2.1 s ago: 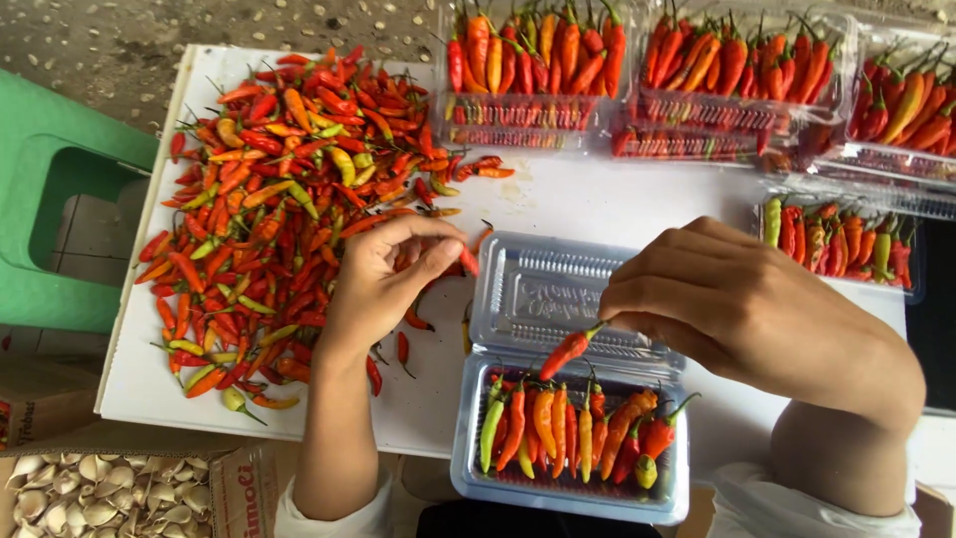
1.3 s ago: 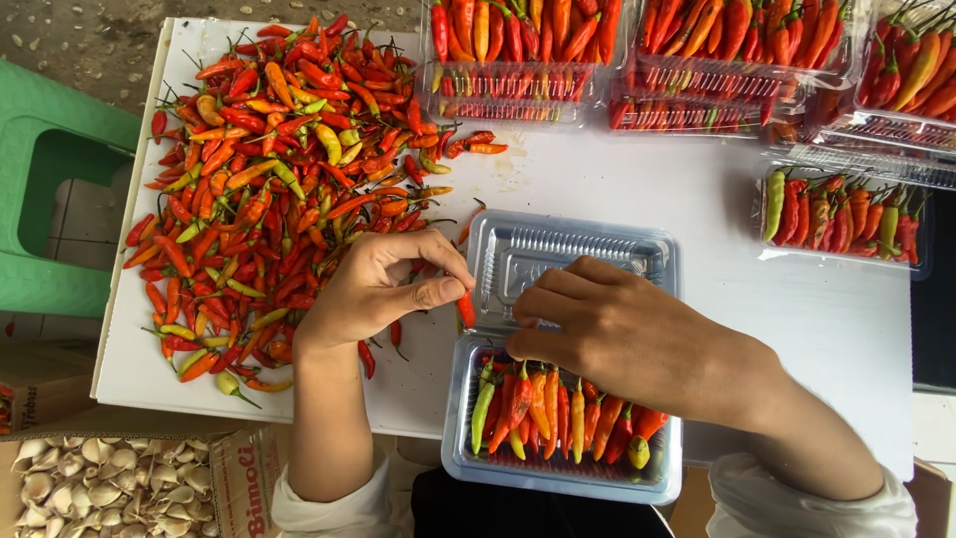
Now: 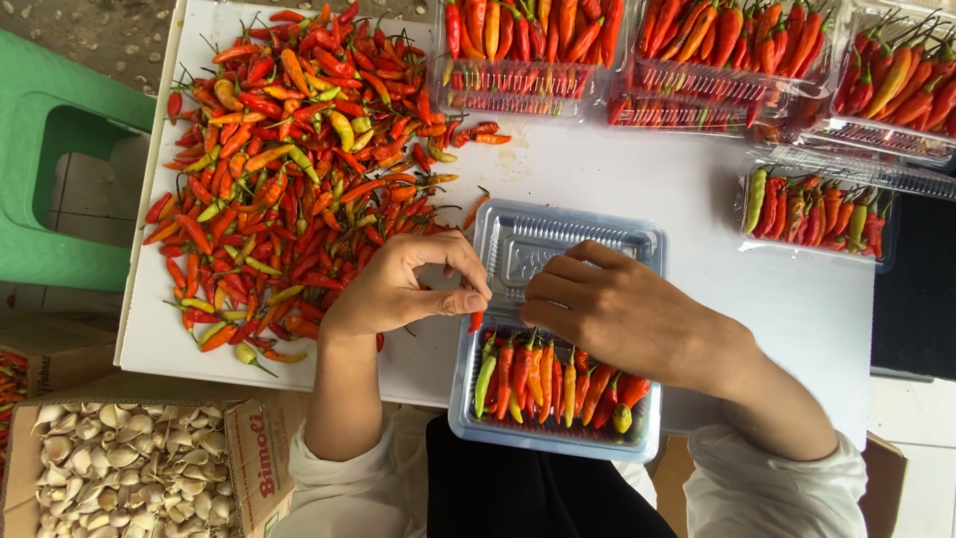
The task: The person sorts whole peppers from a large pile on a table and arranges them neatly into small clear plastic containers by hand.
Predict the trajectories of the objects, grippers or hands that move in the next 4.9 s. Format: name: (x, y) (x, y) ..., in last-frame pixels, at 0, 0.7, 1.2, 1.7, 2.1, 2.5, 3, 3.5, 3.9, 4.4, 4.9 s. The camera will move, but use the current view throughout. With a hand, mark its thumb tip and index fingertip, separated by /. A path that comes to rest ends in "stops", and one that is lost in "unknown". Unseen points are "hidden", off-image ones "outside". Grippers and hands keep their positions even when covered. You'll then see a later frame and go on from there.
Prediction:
small red chili pepper: (476, 320) (489, 352) stops
left hand: (484, 303)/(483, 296) (494, 348)/(494, 331) (487, 328)/(494, 321) (491, 337)/(495, 324) (492, 329)/(496, 322) (390, 193)/(400, 184) (332, 177)/(334, 160) (405, 190)/(399, 165) (425, 195)/(423, 185) (409, 194)/(412, 181) (409, 192)/(407, 180)
right hand: (547, 315)/(527, 315) (539, 322)/(519, 315) (533, 323)/(525, 315) (515, 323)/(518, 315) (515, 333)/(507, 315) (528, 329)/(513, 324) (523, 338)/(513, 316) (524, 300)/(508, 289) (455, 186)/(464, 180) (448, 125)/(440, 124) (405, 108)/(393, 108)

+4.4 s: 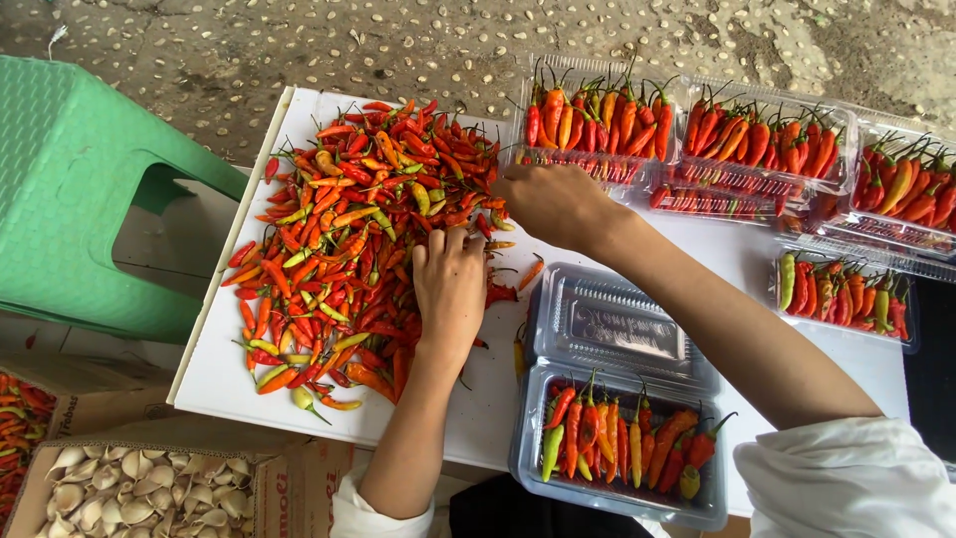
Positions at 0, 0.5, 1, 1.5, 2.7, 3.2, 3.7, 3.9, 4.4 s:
stubby green chili pepper: hidden hidden hidden hidden (664, 432) (650, 420) (658, 414) stops
small orange chili pepper: hidden hidden hidden hidden (518, 297) (533, 319) (540, 324) (586, 386) (624, 414)
left hand: (475, 260)/(479, 248) (477, 257)/(477, 246) (477, 253)/(473, 244) (425, 223)/(421, 217) (524, 277)/(524, 271) (545, 294)/(547, 292) (550, 295)/(551, 293) (609, 354)/(609, 354) (647, 381)/(643, 368)
right hand: (518, 203)/(509, 202) (481, 187)/(469, 186) (467, 190)/(464, 192) (484, 215)/(480, 217) (681, 426)/(660, 416) (666, 396)/(645, 388) (667, 391)/(648, 383) (674, 398)/(649, 384) (672, 380)/(652, 374)

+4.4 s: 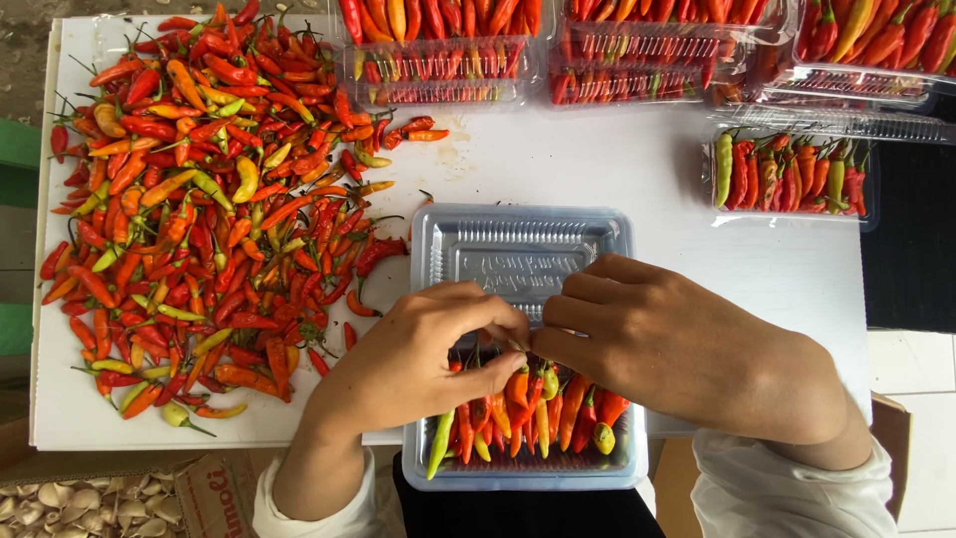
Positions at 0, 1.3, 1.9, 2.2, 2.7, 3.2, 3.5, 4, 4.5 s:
stubby green chili pepper: (550, 383) (547, 380) (542, 390) (591, 368) (560, 378) stops
left hand: (523, 360)/(519, 343) (514, 350)/(513, 334) (508, 349)/(505, 344) (510, 350)/(513, 343) (511, 357)/(511, 347) (398, 255)/(409, 245) (273, 203)/(282, 188) (196, 208)/(190, 184) (149, 236)/(126, 225)
right hand: (564, 345)/(537, 342) (558, 361)/(540, 360) (562, 368)/(535, 363) (627, 335)/(606, 345) (586, 359)/(593, 378) (573, 376)/(589, 371) (567, 386)/(600, 376) (573, 399)/(574, 371) (388, 352)/(389, 318)

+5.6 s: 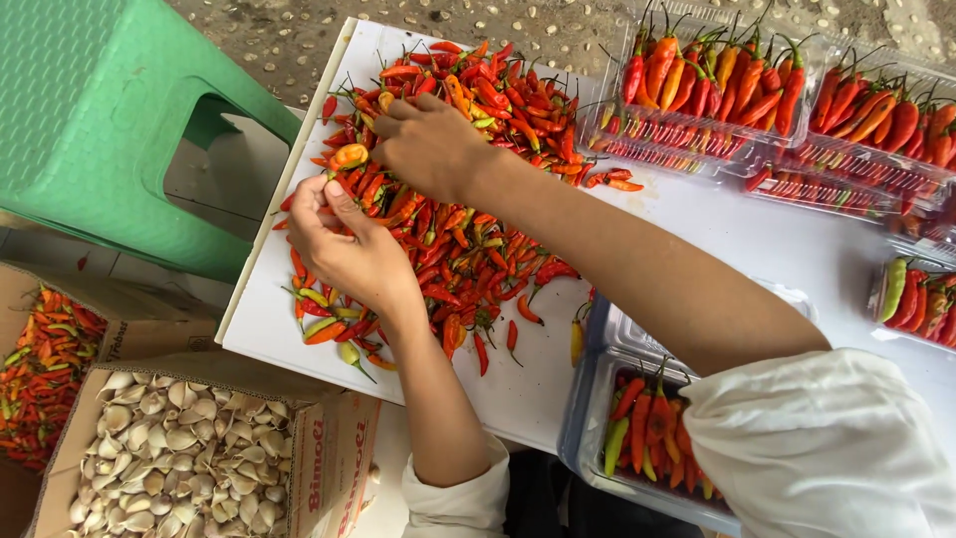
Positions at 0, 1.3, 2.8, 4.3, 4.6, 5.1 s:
long yellow-orange chili pepper: hidden (629, 298) (730, 462) stops
plump light orange chili pepper: (348, 155) (377, 146) (572, 255) (715, 459) (708, 464) (708, 464)
left hand: (329, 185)/(322, 176) (369, 185)/(349, 156) (576, 245)/(569, 225) (773, 423)/(776, 417) (773, 426)/(775, 407) (497, 210)/(504, 199)
right hand: (405, 161)/(399, 170) (666, 283)/(656, 268) (806, 390)/(799, 382) (811, 397)/(827, 411) (803, 401)/(820, 414) (785, 386)/(790, 415)

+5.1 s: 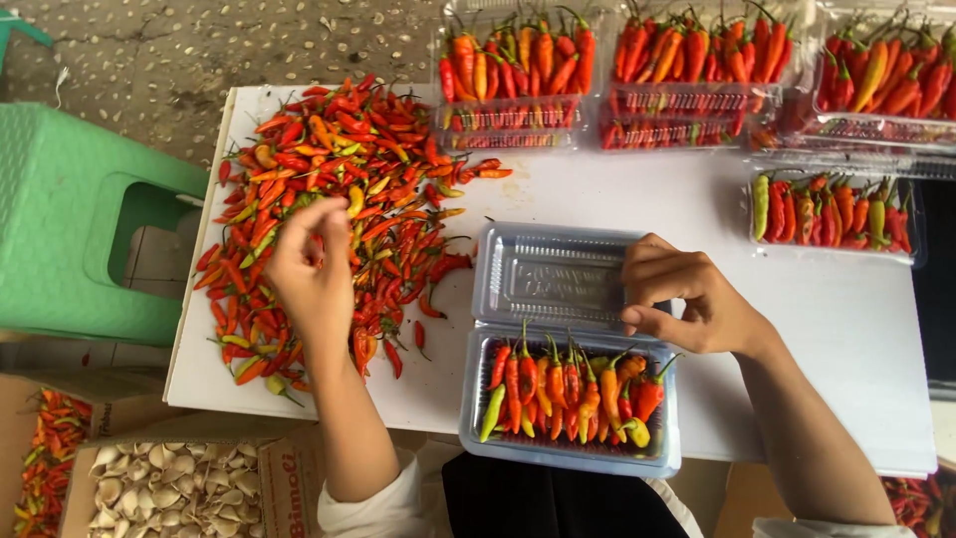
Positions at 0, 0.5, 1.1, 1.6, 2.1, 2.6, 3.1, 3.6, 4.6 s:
slender red chili pepper: hidden hidden hidden hidden hidden (513, 271) (489, 390) (485, 382) (482, 380)
short red chili pepper: hidden hidden hidden hidden hidden hidden (417, 214) (418, 220) (501, 369)
left hand: (338, 218)/(343, 207) (291, 231)/(291, 221) (338, 228)/(341, 217) (368, 234)/(366, 211) (358, 227)/(363, 211) (361, 209)/(361, 201) (415, 221)/(410, 213) (414, 228)/(409, 218) (492, 371)/(501, 357)
right hand: (617, 314)/(639, 340) (632, 312)/(619, 329) (441, 255)/(452, 247) (421, 220)/(428, 215) (417, 198)/(431, 197) (549, 272)/(554, 268) (518, 362)/(509, 358) (492, 349)/(483, 341) (524, 353)/(508, 334)

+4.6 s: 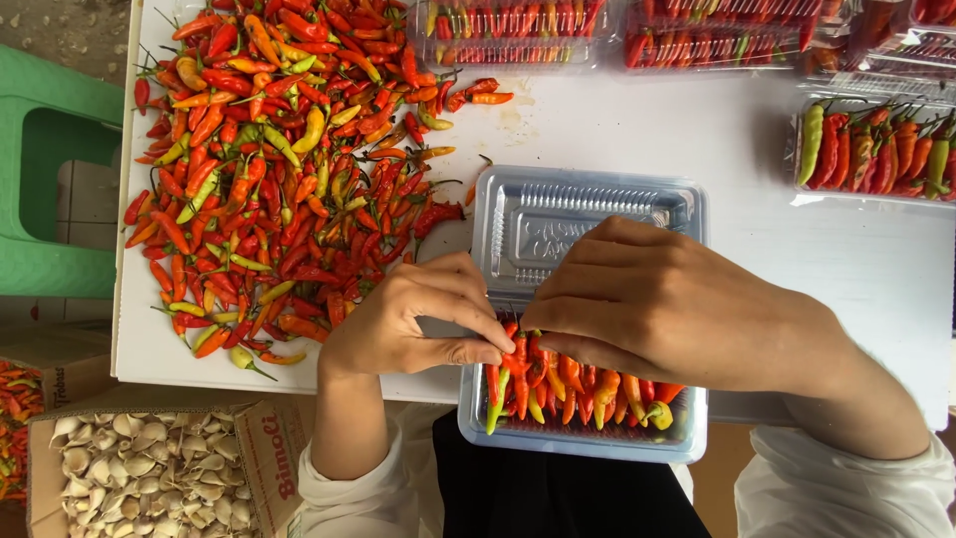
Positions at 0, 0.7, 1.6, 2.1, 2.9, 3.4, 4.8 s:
short red chili pepper: (511, 359) (509, 356) (504, 337) stops
left hand: (502, 365)/(512, 347) (492, 325)/(499, 307) (493, 339)/(496, 320) (464, 326)/(476, 296) (184, 204)/(181, 183) (169, 213)/(170, 190) (288, 171)/(270, 156)
right hand: (546, 350)/(523, 325) (524, 332)/(501, 334) (525, 367)/(510, 358) (522, 376)/(500, 359) (450, 344)/(451, 332) (292, 133)/(305, 126) (329, 142)/(318, 129)

